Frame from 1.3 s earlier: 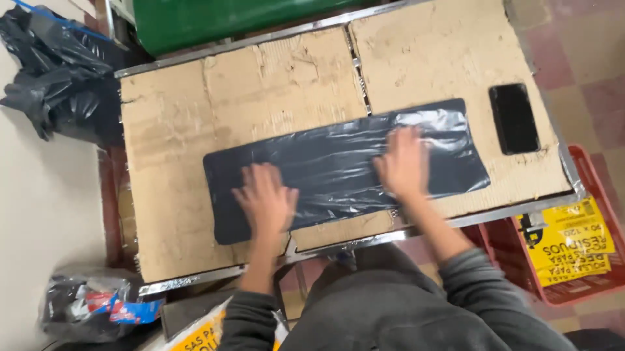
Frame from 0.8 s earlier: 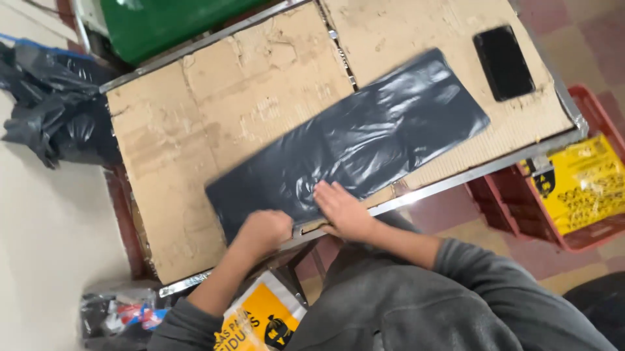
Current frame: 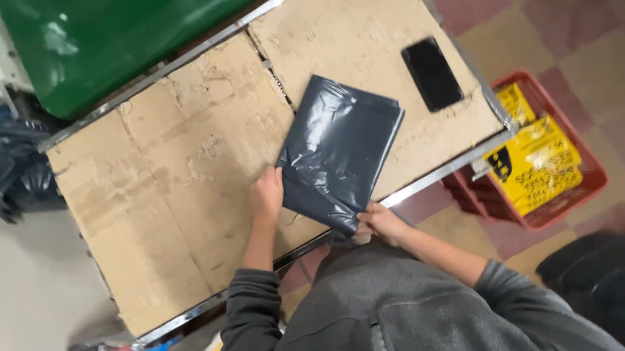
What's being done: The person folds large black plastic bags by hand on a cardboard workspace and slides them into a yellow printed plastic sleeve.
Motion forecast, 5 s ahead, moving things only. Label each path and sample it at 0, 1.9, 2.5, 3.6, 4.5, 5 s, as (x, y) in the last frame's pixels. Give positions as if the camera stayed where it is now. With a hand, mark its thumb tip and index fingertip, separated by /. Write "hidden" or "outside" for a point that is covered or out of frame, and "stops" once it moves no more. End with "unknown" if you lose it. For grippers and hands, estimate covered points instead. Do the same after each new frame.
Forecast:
black plastic bag bundle: (340, 151) (330, 158) (398, 157) (313, 184) (255, 254) (300, 260)
yellow printed plastic sleeve: hidden outside (172, 190) (149, 222) (148, 215) (249, 213)
left hand: (282, 168)/(274, 175) outside (254, 201)/(253, 201) (222, 232)/(215, 233) (198, 282)/(188, 268) (249, 284)/(251, 271)
right hand: (359, 218)/(359, 220) (365, 133)/(372, 133) (445, 142)/(438, 132) (344, 154)/(339, 150) (244, 191)/(251, 188) (342, 209)/(348, 212)

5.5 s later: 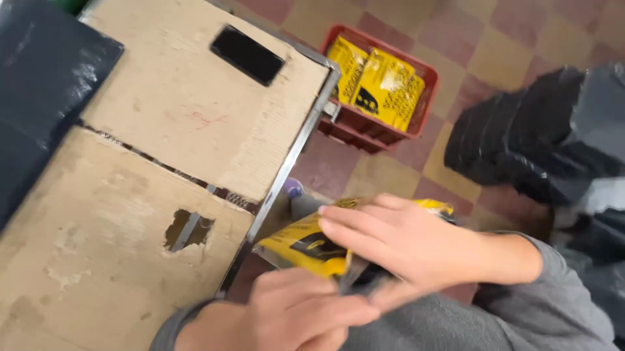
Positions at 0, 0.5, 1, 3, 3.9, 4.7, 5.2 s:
black plastic bag bundle: (363, 268) (418, 65) hidden hidden hidden hidden hidden
yellow printed plastic sleeve: (327, 239) (414, 69) (346, 81) stops
black plastic bag bundle: (44, 93) (44, 93) (44, 93) outside outside (121, 239) (96, 222)
left hand: (332, 311)/(350, 301) (177, 246)/(176, 238) (204, 293)/(204, 287) outside outside (68, 210)/(25, 205) outside/(3, 294)
right hand: (373, 289)/(341, 212) (434, 83)/(439, 74) (238, 99)/(232, 83) (247, 80)/(240, 97) (198, 117)/(206, 119) (94, 97)/(86, 64) (115, 87)/(104, 82)

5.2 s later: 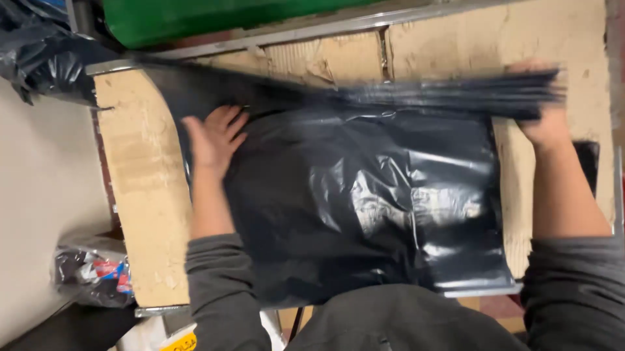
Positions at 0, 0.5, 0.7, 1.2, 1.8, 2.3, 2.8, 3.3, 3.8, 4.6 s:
black plastic bag bundle: (361, 185) (359, 194) (352, 192) (347, 191) (357, 196) (331, 218) (333, 222) (341, 215) (357, 242) (389, 222)
left hand: (189, 116)/(224, 103) (212, 129)/(200, 110) (264, 143)/(260, 116) (262, 184)/(264, 171) (206, 137)/(198, 126) (216, 277)/(212, 267) (325, 219)/(304, 185) (285, 273)/(273, 243) (339, 243)/(337, 239) (364, 191)/(348, 178)
right hand: (490, 95)/(493, 85) (499, 100)/(501, 89) (417, 111)/(435, 88) (424, 155)/(418, 130) (453, 89)/(456, 73) (464, 250)/(463, 240) (353, 200)/(370, 166) (333, 263)/(345, 222) (351, 284)/(346, 270) (411, 258)/(405, 248)

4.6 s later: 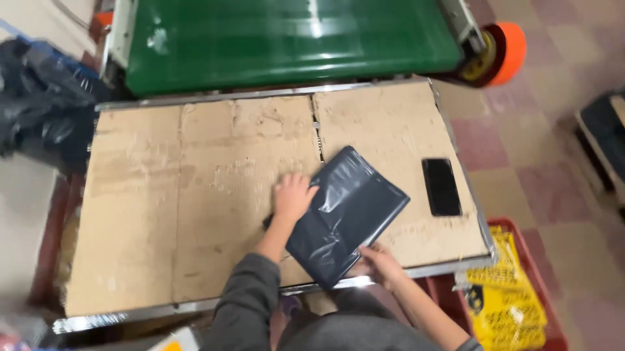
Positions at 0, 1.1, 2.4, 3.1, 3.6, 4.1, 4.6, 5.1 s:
black plastic bag bundle: (339, 214) (316, 204) (336, 225) (237, 258) (221, 282) (249, 301) outside (530, 328)
yellow printed plastic sleeve: hidden outside (146, 198) (116, 204) (142, 208) (204, 265) (363, 348) (555, 324)
left hand: (317, 188)/(305, 181) outside (215, 226)/(210, 221) (160, 268)/(156, 271) (151, 288)/(150, 276) (188, 320)/(188, 310) outside outside
right hand: (360, 244)/(356, 242) (346, 184)/(348, 180) (373, 226)/(375, 216) (290, 297)/(292, 292) (229, 207)/(236, 208) (281, 249)/(285, 256) outside outside

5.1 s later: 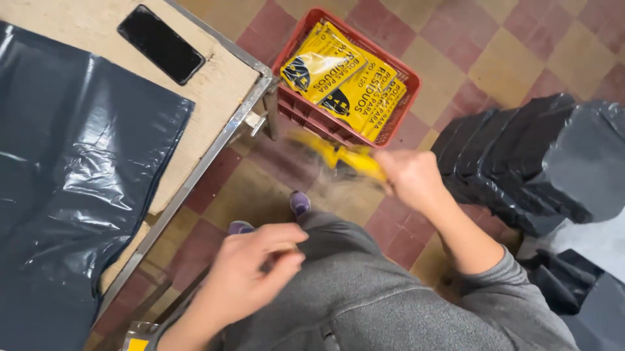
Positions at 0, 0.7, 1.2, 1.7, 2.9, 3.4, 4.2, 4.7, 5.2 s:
yellow printed plastic sleeve: (340, 158) (340, 110) stops
black plastic bag bundle: (73, 175) (90, 207) (30, 281) (106, 243) (41, 204) (112, 228) (81, 200) (117, 212) (140, 210)
left hand: (298, 258)/(297, 239) outside (268, 259)/(271, 252) (188, 316)/(193, 303) outside outside outside outside outside
right hand: (381, 174)/(379, 158) (143, 104)/(154, 71) (117, 257)/(123, 251) (249, 197)/(250, 189) (178, 127)/(198, 122) (138, 115)/(148, 107) (4, 51)/(12, 42) (66, 57)/(54, 46) (69, 69)/(43, 62)

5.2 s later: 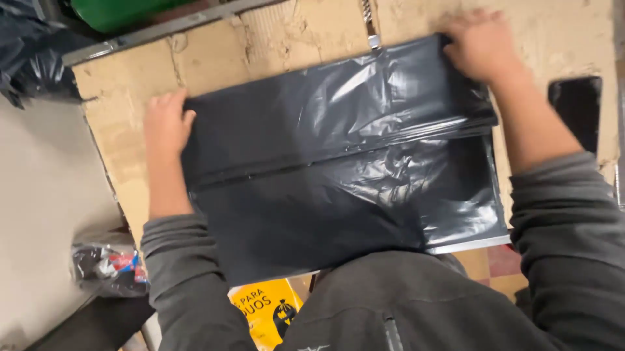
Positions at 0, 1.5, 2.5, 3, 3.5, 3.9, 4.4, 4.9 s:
black plastic bag bundle: (347, 161) (334, 169) (416, 145) (385, 184) (413, 145) (391, 151) (341, 211) (365, 228)
yellow printed plastic sleeve: (264, 312) (264, 312) (264, 312) (264, 312) (264, 312) (264, 312) (228, 323) (141, 262)
left hand: (184, 112)/(176, 96) (300, 233)/(279, 198) (341, 155)/(330, 157) (349, 160)/(331, 149) (307, 297)/(299, 295) (289, 300)/(257, 307) (255, 323)/(257, 320) (190, 213)/(188, 211)
right hand: (460, 47)/(453, 27) (320, 218)/(325, 173) (421, 201)/(407, 197) (433, 212)/(432, 201) (467, 122)/(474, 111) (448, 129)/(444, 125) (365, 193)/(363, 179) (411, 226)/(408, 210)

